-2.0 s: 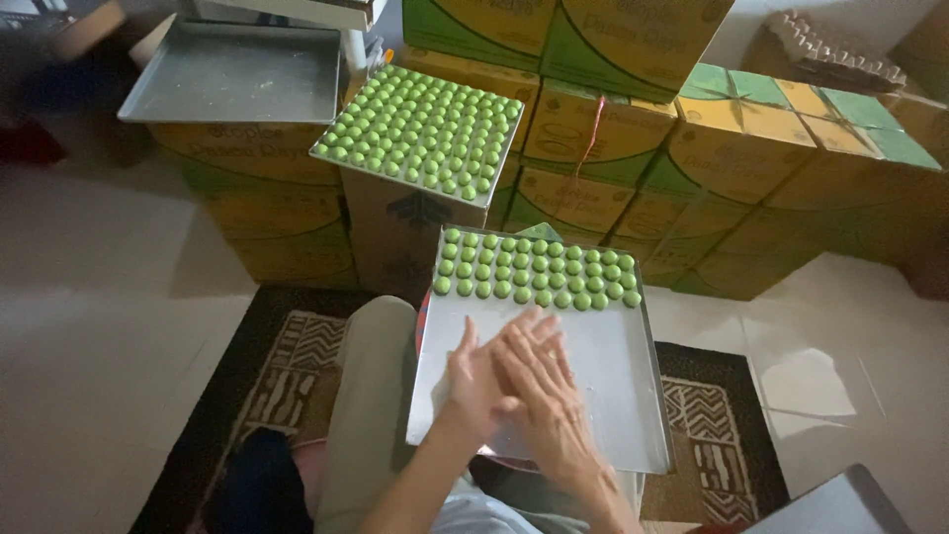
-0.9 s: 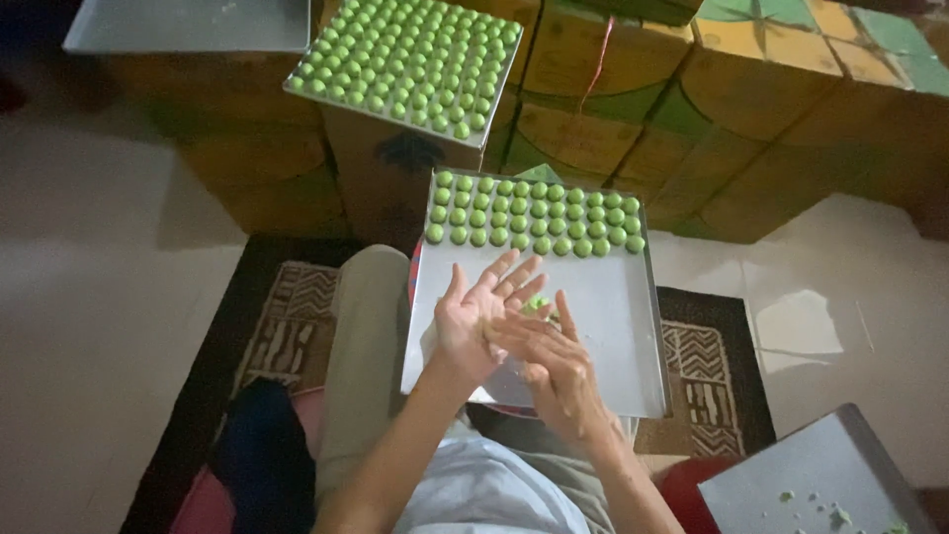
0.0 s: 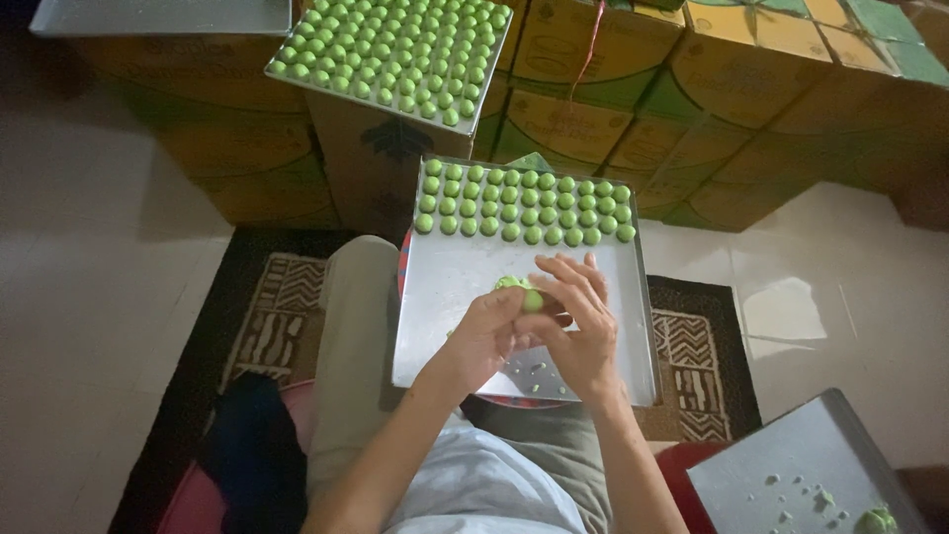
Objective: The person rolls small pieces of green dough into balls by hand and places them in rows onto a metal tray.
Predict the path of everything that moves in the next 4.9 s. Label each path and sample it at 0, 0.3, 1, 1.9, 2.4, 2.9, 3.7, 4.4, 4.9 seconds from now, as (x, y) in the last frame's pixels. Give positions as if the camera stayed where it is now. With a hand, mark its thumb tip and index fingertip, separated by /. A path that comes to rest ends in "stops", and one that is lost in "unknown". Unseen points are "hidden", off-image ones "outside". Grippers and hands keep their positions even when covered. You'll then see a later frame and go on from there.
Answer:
small green dough ball: (532, 300) (534, 302) hidden (491, 323) (506, 300) (509, 296) (490, 323) (494, 319) (496, 316)
left hand: (521, 278)/(546, 305) (518, 274)/(549, 299) (465, 265)/(520, 252) (453, 258)/(513, 245) (490, 266)/(538, 262) (504, 282)/(529, 284) (462, 273)/(515, 258) (447, 268)/(509, 251) (457, 263)/(526, 252)
right hand: (513, 321)/(531, 281) (513, 320)/(525, 288) (497, 352)/(476, 308) (520, 335)/(491, 303) (498, 317)/(508, 278) (498, 321)/(508, 275) (493, 344)/(480, 313) (485, 387)/(460, 330) (507, 338)/(495, 302)

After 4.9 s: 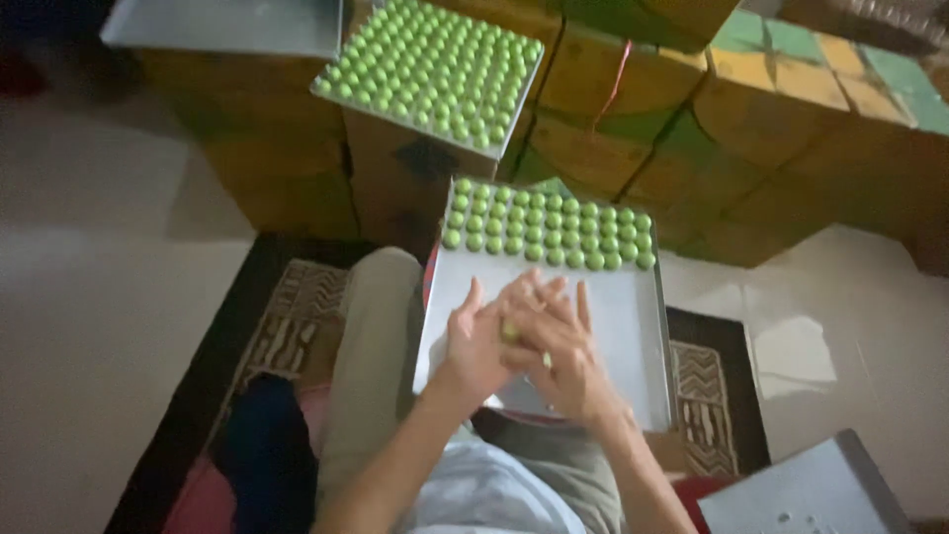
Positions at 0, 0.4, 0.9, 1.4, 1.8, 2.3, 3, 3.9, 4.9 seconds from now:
small green dough ball: (510, 329) (525, 310) (509, 266) (450, 272) (451, 272) (455, 260) stops
lump of green dough: (544, 333) (544, 333) (544, 333) (544, 333) (544, 333) (544, 333) (540, 328) (529, 360) (520, 364)
left hand: (474, 276)/(541, 270) (519, 290)/(555, 287) (522, 336)/(545, 329) (528, 361)/(547, 349) (527, 360)/(545, 348) (527, 360)/(545, 348) (524, 350)/(540, 348) (525, 345)/(529, 325) (534, 375)/(533, 331)
right hand: (518, 352)/(508, 316) (515, 334)/(527, 289) (511, 284)/(505, 253) (461, 283)/(451, 262) (472, 271)/(454, 260) (485, 265)/(469, 259) (541, 356)/(532, 309) (578, 342)/(567, 317) (535, 355)/(534, 345)

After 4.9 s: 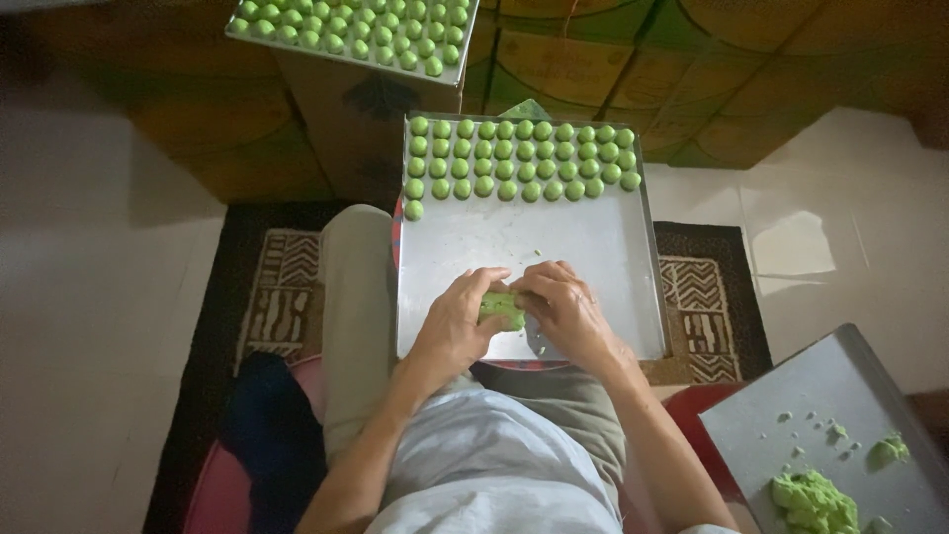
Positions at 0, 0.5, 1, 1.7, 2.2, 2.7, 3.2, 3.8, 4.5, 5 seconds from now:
left hand: (516, 322)/(510, 277) (518, 297)/(521, 267) (533, 277)/(530, 265) (532, 279)/(531, 279) (521, 269)/(529, 269) (525, 272)/(537, 274) (528, 276)/(537, 268) (520, 276)/(527, 256) (529, 282)/(535, 269) (533, 279)/(540, 265)
right hand: (516, 301)/(514, 290) (527, 291)/(528, 270) (526, 297)/(532, 266) (523, 296)/(523, 277) (536, 284)/(530, 263) (526, 291)/(527, 262) (524, 283)/(525, 264) (545, 274)/(536, 268) (524, 289)/(527, 270) (535, 281)/(534, 270)

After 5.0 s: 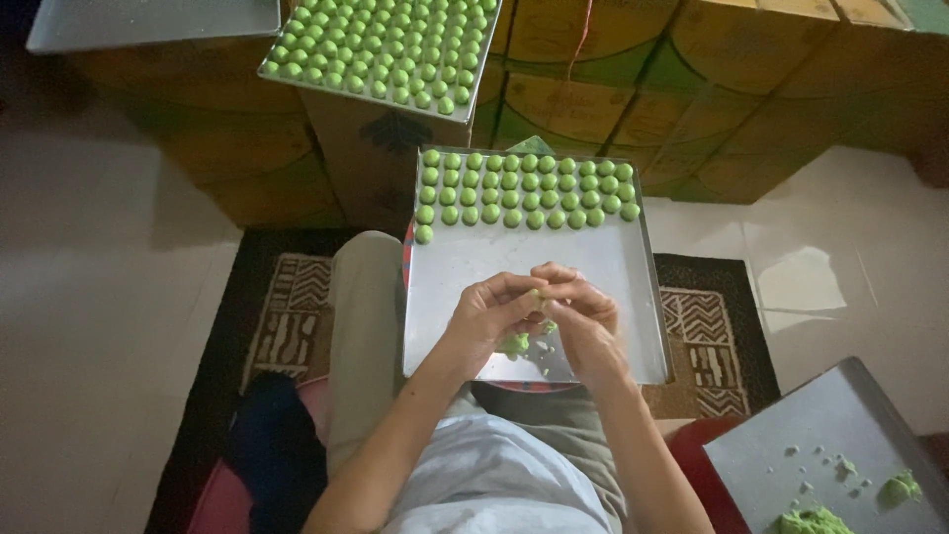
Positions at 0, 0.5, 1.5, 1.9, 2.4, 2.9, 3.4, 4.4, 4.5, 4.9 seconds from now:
small green dough ball: (543, 303) (526, 294) (535, 297) (539, 298) hidden hidden hidden hidden hidden (499, 302)
left hand: (539, 300)/(546, 287) (524, 288)/(533, 277) (529, 286)/(553, 279) (511, 270)/(565, 277) (508, 265)/(563, 255) (473, 251)/(542, 241) (466, 246)/(536, 236) stops
right hand: (541, 302)/(540, 291) (556, 293)/(554, 290) (544, 299)/(538, 289) (544, 298)/(539, 283) (506, 333)/(498, 285) (508, 344)/(502, 288) (505, 362)/(487, 306) (529, 342)/(494, 316) (526, 364)/(487, 314) (524, 338)/(492, 293)

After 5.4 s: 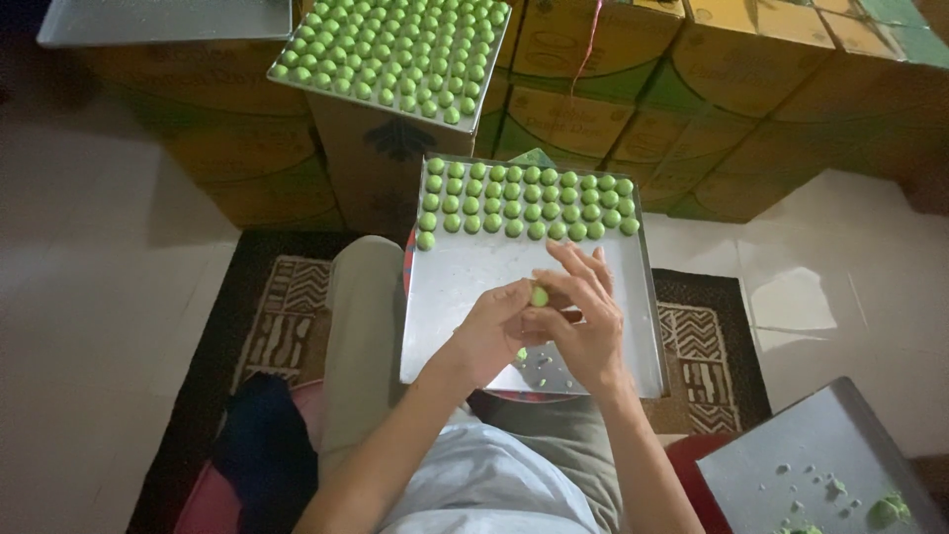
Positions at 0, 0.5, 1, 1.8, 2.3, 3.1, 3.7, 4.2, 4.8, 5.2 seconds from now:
small green dough ball: (538, 297) (539, 294) (523, 310) hidden hidden (529, 291) (530, 255) (448, 255) stops
left hand: (529, 272)/(562, 288) (522, 267)/(565, 300) (495, 257)/(555, 259) (462, 248)/(525, 232) (469, 253)/(537, 245) (521, 266)/(557, 285) (505, 292)/(537, 279) (494, 328)/(511, 313) (493, 332)/(508, 317) (488, 326)/(504, 314)
right hand: (519, 311)/(538, 273) (524, 307)/(536, 277) (513, 315)/(516, 291) (517, 373)/(489, 315) (505, 342)/(490, 306) (514, 307)/(529, 275) (526, 270)/(532, 241) (457, 265)/(453, 243) (466, 258)/(451, 249) (476, 251)/(462, 247)

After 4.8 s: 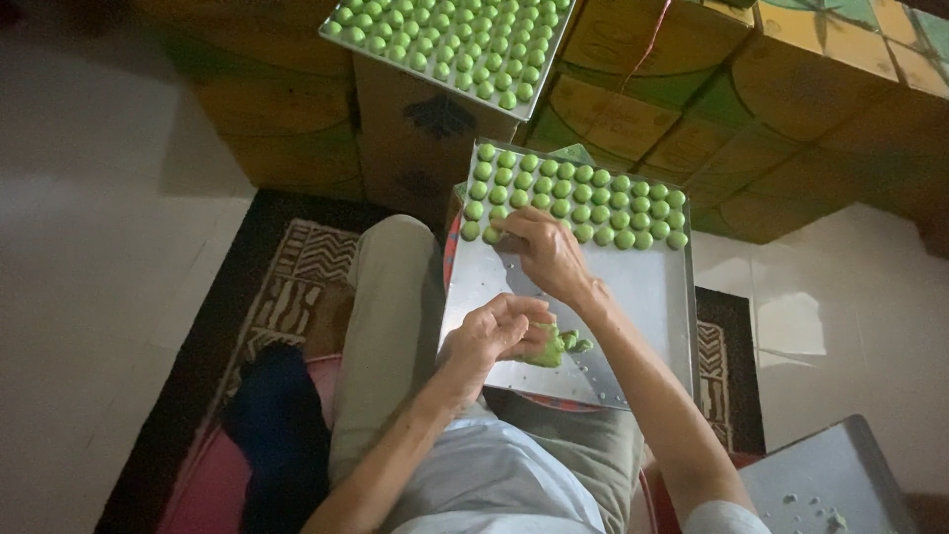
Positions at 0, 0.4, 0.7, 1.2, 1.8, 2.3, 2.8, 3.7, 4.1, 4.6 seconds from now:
lump of green dough: (543, 346) (543, 346) (543, 346) (534, 324) (515, 258) (559, 283) (572, 313) stops
small scrap of green dough: (574, 343) (574, 343) (574, 343) (574, 343) (574, 343) (574, 343) hidden hidden hidden (611, 301)
left hand: (534, 320)/(549, 306) (529, 313)/(544, 302) (502, 290)/(512, 277) (498, 282)/(502, 265) (476, 274)/(484, 251) (474, 276)/(483, 251) (480, 271)/(502, 257) (570, 298)/(582, 280) (568, 303)/(584, 290) (577, 301)/(586, 286)
right hand: (503, 239)/(490, 228) (514, 234)/(500, 228) (539, 256)/(530, 244) (518, 343)/(514, 309) (500, 274)/(510, 252) (559, 296)/(555, 277) (564, 330)/(554, 302) (572, 321)/(572, 295) (574, 314)/(573, 301) (607, 305)/(614, 282)

